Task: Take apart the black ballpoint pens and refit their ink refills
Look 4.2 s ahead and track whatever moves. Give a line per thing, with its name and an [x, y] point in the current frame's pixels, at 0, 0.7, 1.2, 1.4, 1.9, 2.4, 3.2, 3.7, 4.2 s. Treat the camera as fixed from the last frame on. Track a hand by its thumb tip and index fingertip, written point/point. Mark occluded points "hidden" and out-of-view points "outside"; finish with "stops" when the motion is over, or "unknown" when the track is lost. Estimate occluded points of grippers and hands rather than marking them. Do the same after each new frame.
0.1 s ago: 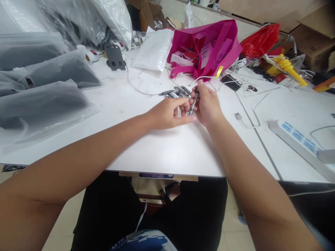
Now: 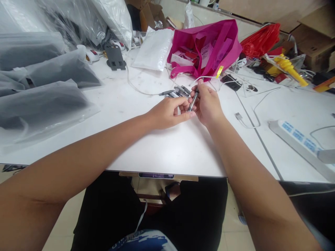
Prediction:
black ballpoint pen: [194, 102] [181, 94] [181, 92] [180, 92] [172, 82] [145, 75] hidden hidden hidden
left hand: [193, 116]/[185, 114] [187, 102]/[173, 109] [180, 101]/[169, 106] [180, 102]/[171, 107] [176, 90]/[170, 96] [149, 85]/[145, 82] [157, 89]/[157, 84] [168, 101]/[166, 102] [166, 103]/[165, 101]
right hand: [200, 71]/[193, 90] [180, 86]/[189, 97] [179, 88]/[189, 97] [179, 88]/[190, 97] [184, 82]/[186, 91] [185, 85]/[188, 93] [189, 87]/[189, 93] [191, 97]/[188, 98] [189, 97]/[187, 99]

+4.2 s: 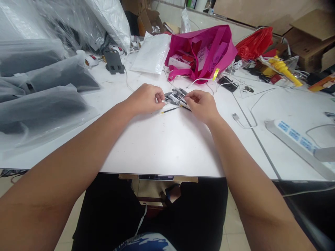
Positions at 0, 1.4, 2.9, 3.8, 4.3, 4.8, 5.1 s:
left hand: [164, 105]/[163, 103] [164, 101]/[172, 100] [159, 100]/[160, 102] [160, 99]/[161, 99] [178, 92]/[172, 97] [180, 95]/[175, 101] [177, 99]/[176, 100]
right hand: [186, 99]/[185, 101] [176, 104]/[167, 100] [169, 108]/[169, 104] [172, 106]/[172, 95] [171, 100]/[172, 87] [175, 100]/[174, 97] [174, 104]/[173, 100]

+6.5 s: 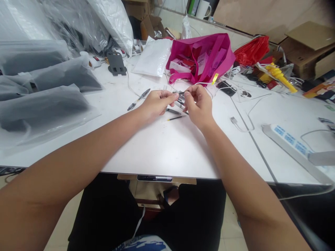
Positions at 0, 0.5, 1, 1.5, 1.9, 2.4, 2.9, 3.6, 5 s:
clear and black pen barrel: [181, 94] [180, 95] [177, 101] [177, 101] [170, 104] [159, 102] [156, 88] [164, 94] [173, 95]
black ink refill with yellow end: [175, 118] [175, 118] [175, 118] [175, 118] [175, 118] [175, 118] [175, 118] [170, 122] [188, 88]
left hand: [181, 95]/[176, 101] [185, 99]/[178, 109] [184, 85]/[176, 109] [181, 82]/[174, 107] [176, 78]/[172, 104] [168, 79]/[162, 95] [164, 81]/[155, 91] [167, 89]/[160, 96] [180, 84]/[171, 105]
right hand: [185, 91]/[184, 94] [177, 95]/[182, 100] [174, 95]/[180, 100] [174, 96]/[179, 100] [177, 93]/[179, 98] [180, 100]/[181, 103] [191, 114]/[186, 114] [181, 128]/[181, 127] [198, 80]/[192, 84]

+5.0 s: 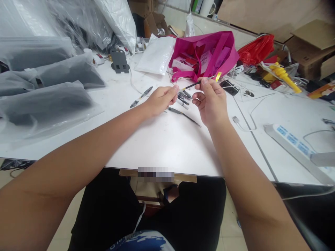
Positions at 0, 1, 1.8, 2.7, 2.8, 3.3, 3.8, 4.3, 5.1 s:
clear and black pen barrel: [175, 92] [178, 97] [164, 81] [167, 89] [169, 90] [174, 97] stops
black ink refill with yellow end: [191, 86] [184, 93] [167, 73] [172, 83] [175, 84] [179, 93] [180, 96] stops
tiny pen spring: hidden [159, 123] hidden hidden hidden hidden [190, 92] [186, 92] [183, 94]
left hand: [183, 81]/[173, 102] [188, 97]/[178, 107] [171, 76]/[166, 93] [176, 87]/[169, 99] [176, 88]/[169, 100] [181, 96]/[173, 107] [182, 99]/[172, 109] stops
right hand: [202, 78]/[195, 82] [187, 83]/[184, 91] [152, 126]/[155, 129] [179, 119]/[176, 118] [181, 115]/[177, 115] [197, 87]/[199, 87] [195, 85]/[198, 84] [188, 87]/[192, 86] [182, 93]/[190, 90]

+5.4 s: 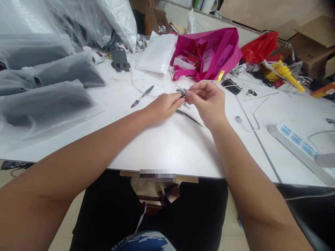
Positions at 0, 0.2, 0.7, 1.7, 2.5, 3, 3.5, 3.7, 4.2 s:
clear and black pen barrel: [177, 99] [178, 99] [179, 98] [178, 98] [174, 91] [154, 67] [157, 70] [158, 72] [172, 91]
black ink refill with yellow end: [183, 96] hidden hidden hidden [181, 88] [159, 60] [162, 64] [163, 64] [179, 87]
dark gray pen grip section: [180, 112] [180, 112] [180, 112] [180, 112] [180, 112] [180, 112] [171, 108] [175, 101] [200, 87]
left hand: [185, 100]/[177, 109] [185, 99]/[179, 106] [185, 100]/[183, 104] [184, 100]/[181, 104] [182, 90]/[176, 99] [164, 61]/[160, 76] [166, 65]/[162, 80] [168, 66]/[163, 81] [181, 90]/[173, 100]
right hand: [185, 93]/[193, 90] [184, 93]/[193, 91] [183, 95]/[190, 96] [182, 94]/[189, 96] [197, 84]/[199, 90] [187, 102]/[187, 102] [171, 110]/[169, 111] [174, 103]/[172, 103] [191, 81]/[192, 89]

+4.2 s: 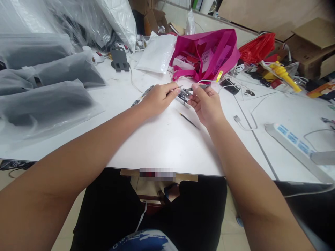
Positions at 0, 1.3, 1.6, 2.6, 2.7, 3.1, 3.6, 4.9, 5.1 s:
clear and black pen barrel: [172, 91] [169, 86] [170, 87] [175, 97] [175, 98] [177, 98] [177, 98] [177, 97] [179, 99]
black ink refill with yellow end: [179, 87] [176, 81] [178, 83] [181, 95] [182, 95] hidden hidden hidden hidden
black ink refill with yellow end: [189, 121] [187, 107] [186, 107] [189, 108] stops
dark gray pen grip section: [199, 87] [200, 102] [199, 102] [207, 86] [205, 85] [198, 88] [194, 90] [187, 93] [187, 94]
left hand: [180, 90]/[173, 99] [178, 84]/[174, 95] [179, 85]/[175, 96] [183, 97]/[176, 105] [184, 98]/[177, 106] [184, 98]/[177, 106] [183, 98]/[179, 105] [183, 100]/[178, 105] [183, 102]/[182, 104]
right hand: [191, 81]/[191, 89] [193, 85]/[195, 102] [196, 84]/[196, 101] [219, 69]/[204, 85] [215, 69]/[202, 84] [205, 73]/[195, 87] [199, 74]/[191, 89] [185, 84]/[191, 95] [180, 88]/[189, 99]

